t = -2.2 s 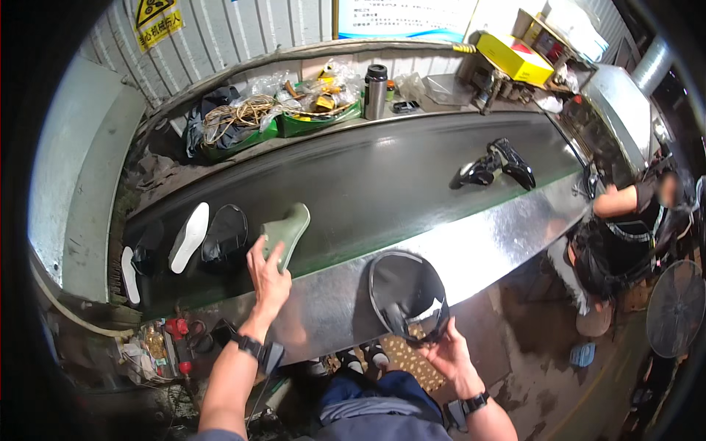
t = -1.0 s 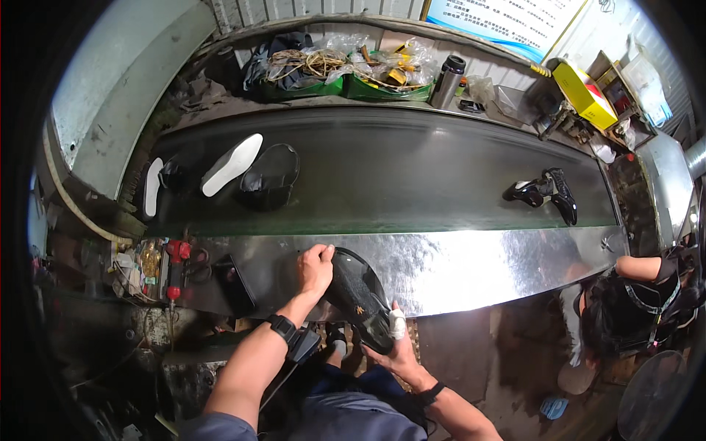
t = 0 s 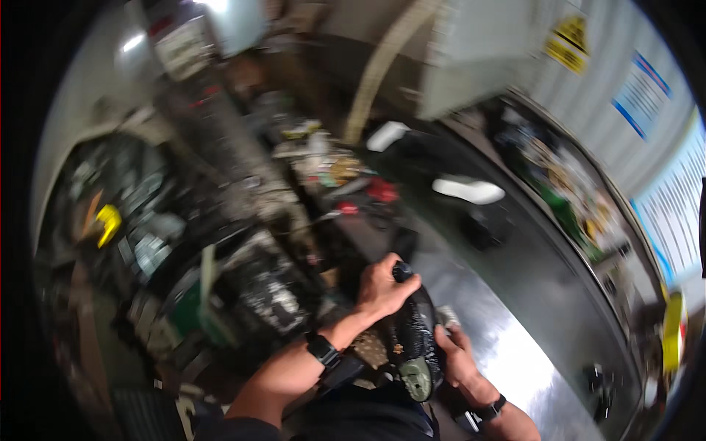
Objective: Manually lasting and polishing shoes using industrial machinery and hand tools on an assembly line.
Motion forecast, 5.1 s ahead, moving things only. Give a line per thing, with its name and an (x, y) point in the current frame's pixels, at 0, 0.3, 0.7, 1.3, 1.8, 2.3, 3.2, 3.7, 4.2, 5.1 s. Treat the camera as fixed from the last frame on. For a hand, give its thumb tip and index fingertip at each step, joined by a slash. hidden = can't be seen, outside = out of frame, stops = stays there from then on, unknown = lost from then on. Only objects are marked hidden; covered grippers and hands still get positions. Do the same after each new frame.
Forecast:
black glossy shoe upper: (413, 322) (243, 318) (148, 277) (159, 258) (169, 264) (170, 265) (166, 261) (167, 261) (168, 262) (171, 268)
green shoe last: (416, 378) (267, 376) (164, 323) (173, 299) (186, 307) (188, 309) (184, 308) (184, 308) (192, 307) (176, 294)
left hand: (418, 275)/(401, 275) (214, 258)/(210, 260) (135, 294)/(147, 280) (155, 277)/(165, 272) (163, 287)/(172, 287) (166, 291)/(175, 285) (161, 286)/(177, 273) (165, 290)/(176, 286) (182, 350)/(177, 352) (178, 294)/(144, 284)
right hand: (440, 327)/(436, 324) (274, 311)/(275, 311) (173, 282)/(171, 283) (182, 266)/(178, 264) (190, 265)/(190, 267) (192, 267)/(189, 270) (187, 274)/(184, 276) (187, 271)/(190, 269) (215, 302)/(229, 303) (212, 302)/(224, 302)

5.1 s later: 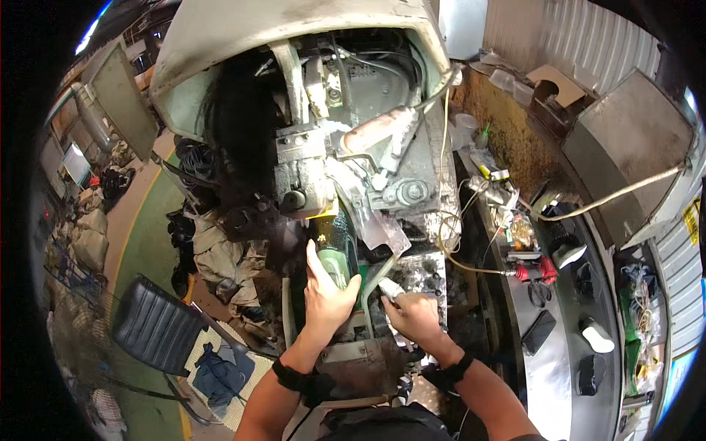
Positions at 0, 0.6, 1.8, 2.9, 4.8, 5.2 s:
black glossy shoe upper: (340, 237) (332, 237) (333, 236) (346, 240) (602, 422) (606, 431)
green shoe last: (334, 268) (330, 269) (330, 265) (344, 275) outside outside
left hand: (356, 278)/(309, 242) (352, 280)/(308, 244) (347, 271)/(312, 245) (325, 264)/(325, 247) (578, 430)/(588, 402) (579, 431)/(584, 411)
right hand: (386, 301)/(398, 308) (385, 302)/(396, 309) (386, 306)/(391, 303) (334, 304)/(367, 253) (595, 424)/(599, 403) (590, 432)/(596, 417)

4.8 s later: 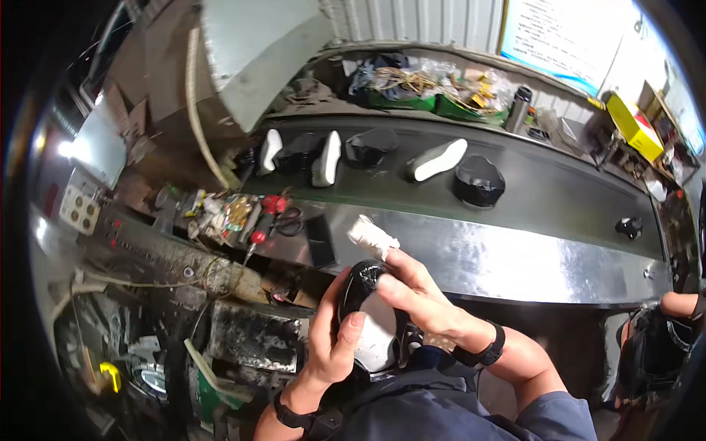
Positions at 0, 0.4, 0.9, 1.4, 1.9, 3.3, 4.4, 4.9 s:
black glossy shoe upper: (362, 284) (442, 245) (579, 216) (590, 197) stops
green shoe last: (374, 331) (432, 288) (582, 212) (601, 214) stops
black glossy shoe upper: (479, 182) (479, 182) (479, 182) (492, 183) (486, 265) (443, 252) (341, 297) (176, 407)
green shoe last: (437, 161) (437, 161) (437, 161) (437, 161) (455, 169) (447, 291) (387, 334) (212, 427)
left hand: (357, 318)/(345, 270) (424, 271)/(412, 241) (356, 275)/(352, 267) (339, 264)/(322, 243) (443, 195)/(433, 168) (435, 221)/(428, 221) (323, 265)/(311, 264) (152, 394)/(160, 388)
right hand: (369, 287)/(357, 253) (440, 252)/(435, 225) (568, 222)/(574, 222) (511, 194)/(515, 197) (502, 312)/(497, 302) (430, 305)/(466, 274) (374, 284)/(369, 288) (201, 387)/(205, 387)

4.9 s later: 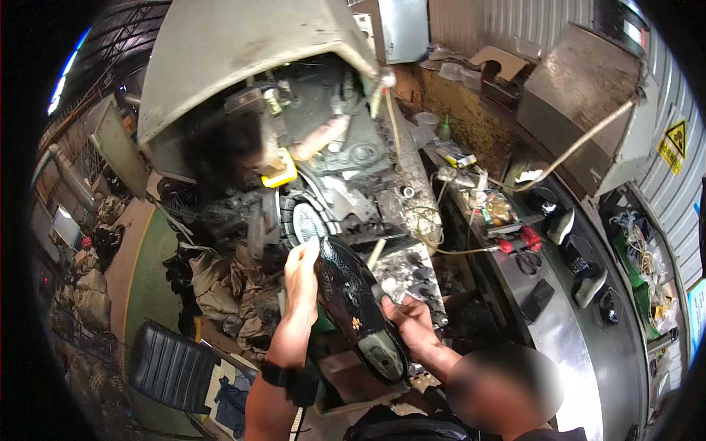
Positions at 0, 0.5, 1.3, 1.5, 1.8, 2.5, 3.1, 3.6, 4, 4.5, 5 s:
black glossy shoe upper: (347, 295) (292, 231) (296, 230) stops
green shoe last: (381, 355) (312, 284) (318, 275) (320, 276) (318, 280) (321, 270) stops
black glossy shoe upper: (609, 306) (609, 306) (609, 306) (609, 306) (609, 306) (609, 306) (609, 306) (609, 306) (636, 339) (608, 399) (608, 412)
green shoe last: (589, 289) (589, 289) (589, 289) (589, 289) (589, 289) (589, 289) (589, 289) (589, 289) (589, 289) (598, 314) (590, 353)
left hand: (311, 244)/(319, 248) (288, 261)/(301, 260) (294, 265)/(306, 268) (295, 265)/(308, 268) (294, 269)/(307, 268) (254, 346)/(262, 349) (405, 311)/(408, 311) (476, 364)/(468, 359) (519, 346)/(516, 343) (586, 339)/(593, 312) (570, 366)/(578, 370)
right hand: (382, 302)/(377, 302) (332, 251)/(331, 250) (341, 246)/(341, 243) (342, 249)/(340, 247) (344, 255)/(341, 255) (427, 281)/(425, 279) (500, 361)/(500, 356) (600, 351)/(593, 358) (619, 358)/(618, 359) outside outside

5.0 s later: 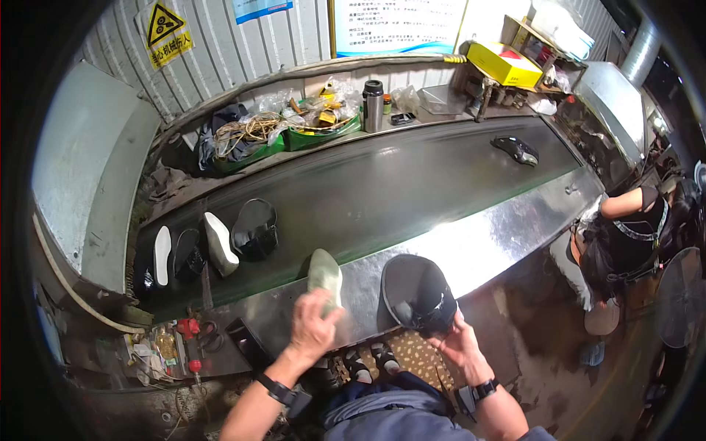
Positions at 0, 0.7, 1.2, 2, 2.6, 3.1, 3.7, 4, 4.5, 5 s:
black glossy shoe upper: (418, 293) (361, 329) (353, 317) (340, 335) outside outside outside outside stops
green shoe last: (324, 281) (388, 351) (381, 342) (369, 356) outside outside hidden hidden outside outside
left hand: (331, 320)/(340, 310) (334, 295)/(337, 299) (320, 286)/(309, 287) (314, 307)/(305, 315) outside unknown
right hand: (458, 310)/(442, 307) (401, 372)/(391, 362) (380, 358)/(385, 319) (371, 349)/(367, 323) outside outside outside outside outside outside

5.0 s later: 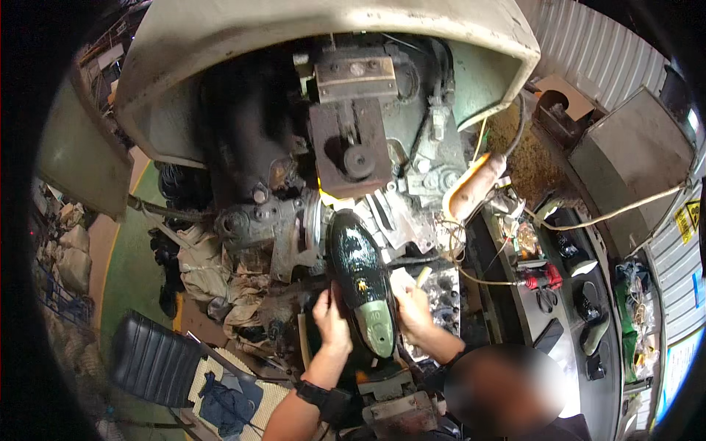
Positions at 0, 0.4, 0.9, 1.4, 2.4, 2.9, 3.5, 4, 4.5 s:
black glossy shoe upper: hidden hidden hidden hidden outside (590, 423) hidden hidden hidden
green shoe last: hidden hidden hidden hidden outside (588, 433) hidden hidden hidden
black glossy shoe upper: (595, 368) (595, 368) (595, 368) (595, 368) (595, 368) (595, 368) (595, 368) (595, 368) (552, 433)
left hand: (330, 286)/(337, 285) (298, 384)/(298, 379) (355, 368)/(351, 353) (360, 373)/(349, 357) (392, 347)/(416, 337) (522, 390)/(515, 386) (503, 379)/(496, 372) (565, 386)/(568, 375) (589, 417)/(593, 413)
right hand: (395, 280)/(389, 282) (477, 318)/(472, 316) (478, 326)/(473, 326) (472, 330)/(468, 327) outside/(510, 404) (563, 433)/(560, 427) (582, 387)/(571, 398) (583, 417)/(581, 419) outside

